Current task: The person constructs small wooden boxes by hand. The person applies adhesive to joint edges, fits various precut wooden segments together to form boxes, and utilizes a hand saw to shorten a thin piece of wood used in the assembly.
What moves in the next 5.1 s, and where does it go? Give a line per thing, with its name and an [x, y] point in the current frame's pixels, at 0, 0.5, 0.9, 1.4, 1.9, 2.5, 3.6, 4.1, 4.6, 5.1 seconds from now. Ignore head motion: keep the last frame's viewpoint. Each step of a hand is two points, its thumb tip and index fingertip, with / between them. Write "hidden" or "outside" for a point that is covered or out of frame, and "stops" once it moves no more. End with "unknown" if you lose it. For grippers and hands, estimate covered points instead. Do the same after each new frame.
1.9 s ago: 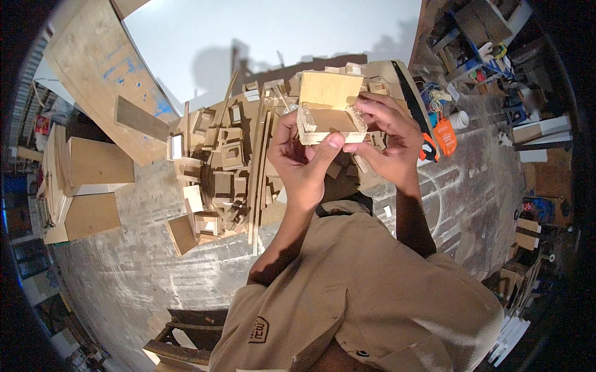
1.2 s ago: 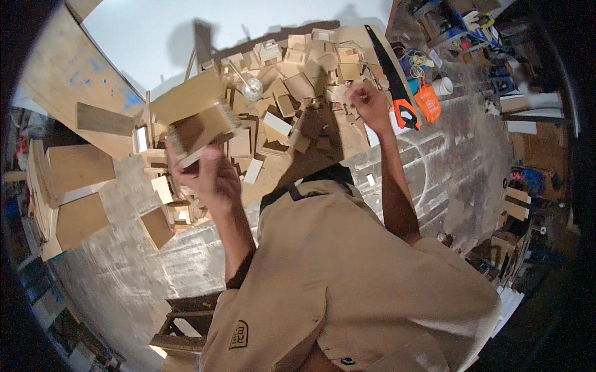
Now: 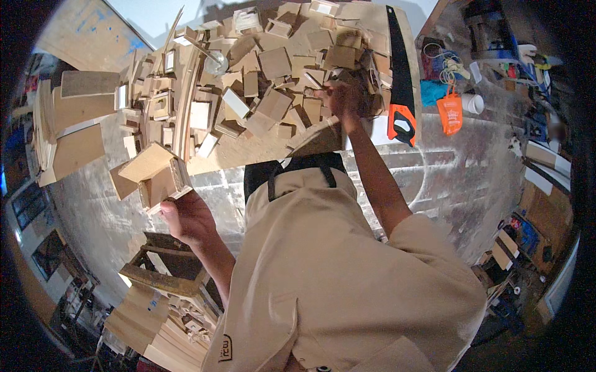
small open wooden box with tall back panel: [158, 177] [167, 169] [165, 171] [152, 184] [156, 179] [216, 131] [176, 170] [166, 165] [148, 159] [148, 150]
thin short wooden stick: hidden hidden hidden hidden hidden hidden [182, 157] [157, 183] [220, 154] [150, 168]
left hand: [160, 208]/[148, 179] [164, 204]/[169, 184] [169, 203]/[157, 172] [155, 218]/[147, 190] [161, 210]/[149, 183] [224, 170]/[195, 135] [209, 201]/[152, 155] [191, 201]/[146, 153] [145, 208]/[143, 138] [168, 192]/[132, 140]
right hand: [322, 90]/[327, 86] [327, 76]/[328, 70] [329, 92]/[331, 88] [333, 83]/[335, 79] [347, 83]/[343, 80] [328, 84]/[325, 80] [204, 169]/[188, 159] [171, 184]/[156, 187] [222, 126]/[213, 109] [172, 162]/[149, 162]

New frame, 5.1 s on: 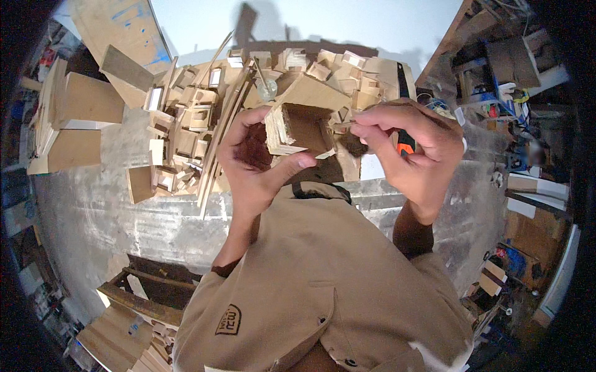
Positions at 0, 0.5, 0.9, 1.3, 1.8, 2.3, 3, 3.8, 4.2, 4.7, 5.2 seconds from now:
small open wooden box with tall back panel: [304, 121] [287, 123] [278, 125] [278, 127] [283, 130] [291, 136] [297, 133] [301, 130] [302, 129] [311, 128] [311, 129]
thin short wooden stick: [343, 125] [306, 117] [297, 111] [300, 108] [307, 109] [314, 122] [326, 123] [328, 116] [333, 115] [336, 122] [333, 121]
left hand: [313, 158]/[278, 111] [314, 159]/[259, 110] [305, 159]/[253, 110] [303, 162]/[254, 110] [312, 163]/[262, 111] [320, 171]/[273, 115] [326, 172]/[278, 113] [326, 166]/[284, 110] [329, 162]/[285, 107] [328, 163]/[290, 111] [324, 162]/[290, 113]
right hand: [365, 124]/[368, 116] [327, 127]/[325, 117] [322, 127]/[313, 112] [331, 123]/[316, 108] [336, 128]/[327, 113] [341, 142]/[328, 132] [348, 145]/[344, 137] [352, 137]/[347, 129] [363, 139]/[351, 129] [348, 143]/[346, 134] [346, 142]/[345, 134]

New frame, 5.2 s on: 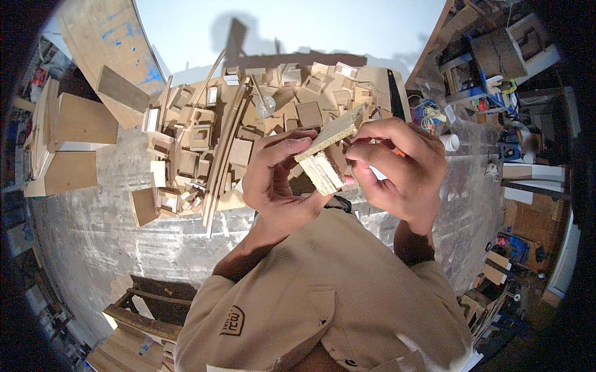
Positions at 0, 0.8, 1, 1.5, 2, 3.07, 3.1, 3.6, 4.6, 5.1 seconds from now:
small open wooden box with tall back panel: [326, 152] [316, 145] [304, 124] [254, 130] [293, 147] [298, 154] [298, 153] [319, 146] [323, 137] [320, 130]
thin short wooden stick: [346, 143] [354, 148] [385, 146] [361, 145] [376, 191] [368, 166] [367, 167] [364, 204] [363, 188] [388, 184]
left hand: [338, 180]/[307, 138] [343, 173]/[294, 129] [300, 165]/[271, 111] [183, 165]/[264, 96] [243, 200]/[295, 102] [296, 210]/[261, 132] [296, 209]/[262, 134] [323, 205]/[281, 140] [324, 197]/[289, 123] [318, 188]/[284, 117]
right hand: [357, 161]/[358, 155] [373, 164]/[374, 160] [397, 154]/[406, 153] [377, 156]/[396, 145] [378, 193]/[409, 190] [381, 172]/[391, 169] [381, 173]/[391, 170] [374, 192]/[389, 195] [373, 176]/[384, 175] [390, 176]/[410, 173]

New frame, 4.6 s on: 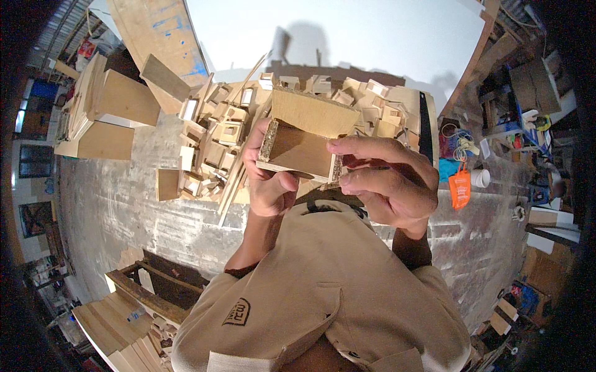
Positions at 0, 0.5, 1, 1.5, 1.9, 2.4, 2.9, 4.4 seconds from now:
small open wooden box with tall back panel: [305, 137] [305, 131] [309, 131] [318, 137] [316, 146] [313, 150] [317, 153] [321, 161]
thin short wooden stick: [331, 187] [356, 186] [343, 186] [369, 154] [339, 134] [339, 135] [344, 137] [342, 149]
left hand: [288, 186]/[284, 123] [285, 178]/[282, 118] [291, 174]/[289, 126] [325, 186]/[284, 122] [344, 186]/[289, 131] [344, 189]/[289, 134] [346, 193]/[292, 138] [349, 197]/[297, 146]
right hand: [344, 177]/[353, 177] [363, 180]/[377, 177] [355, 179]/[364, 178] [377, 159]/[389, 150] [358, 153]/[356, 139] [361, 157]/[351, 145] [362, 160]/[358, 147] [354, 169]/[349, 160]

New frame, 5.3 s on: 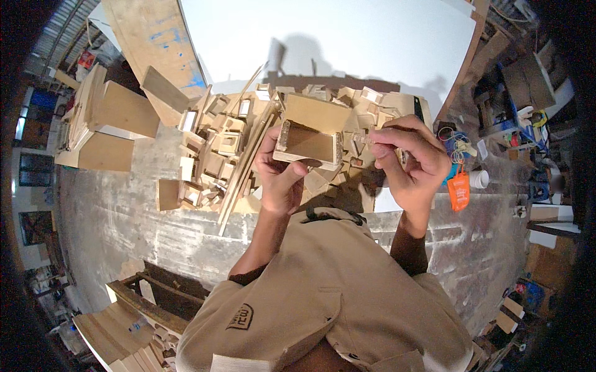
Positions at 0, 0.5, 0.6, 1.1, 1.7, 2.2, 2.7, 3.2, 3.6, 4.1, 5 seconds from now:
small open wooden box with tall back panel: [311, 133] [306, 135] [299, 139] [224, 136] [214, 110] [221, 119] [274, 145] [272, 184] [325, 154] [362, 142] [369, 118]
thin short wooden stick: [357, 133] [309, 136] [304, 141] hidden hidden [348, 189] hidden hidden hidden hidden hidden
left hand: [302, 168]/[290, 127] [320, 167]/[294, 132] [319, 169]/[288, 134] [267, 154]/[233, 130] [198, 123]/[221, 105] [204, 140]/[222, 126] [254, 165]/[264, 140] [261, 208]/[263, 180] [321, 170]/[314, 151] [356, 155]/[353, 141] [324, 179]/[317, 163]
right hand: [375, 144]/[374, 132] [333, 140]/[331, 133] [326, 143]/[323, 136] [318, 117]/[320, 107] [339, 119]/[340, 116] [354, 190]/[357, 188] [363, 154]/[364, 152] [356, 128]/[353, 122] [354, 157]/[351, 137] [363, 166]/[367, 151] [367, 133]/[377, 124]

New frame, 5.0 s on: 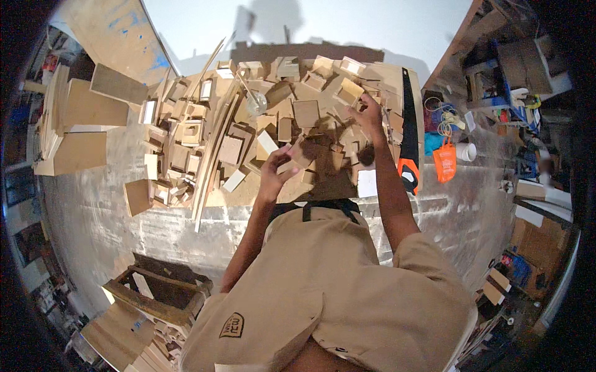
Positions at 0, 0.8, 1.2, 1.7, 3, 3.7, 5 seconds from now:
small open wooden box with tall back panel: [349, 93] [335, 89] [335, 89] [335, 89] [335, 89] [335, 89] hidden
small wooden box with white side: [300, 155] [300, 155] [300, 155] [300, 155] [300, 155] [256, 164] [266, 178]
left hand: [298, 169]/[289, 150] [267, 186]/[257, 171] [270, 189]/[259, 174] [270, 191]/[259, 178] [246, 191]/[238, 175] [242, 179]/[238, 166] [239, 161]/[244, 159]
right hand: [347, 109]/[358, 98] [337, 101]/[345, 88] [344, 102]/[354, 85] [345, 106]/[352, 87] [306, 179]/[315, 169] [274, 183]/[275, 162] [278, 181]/[281, 183]

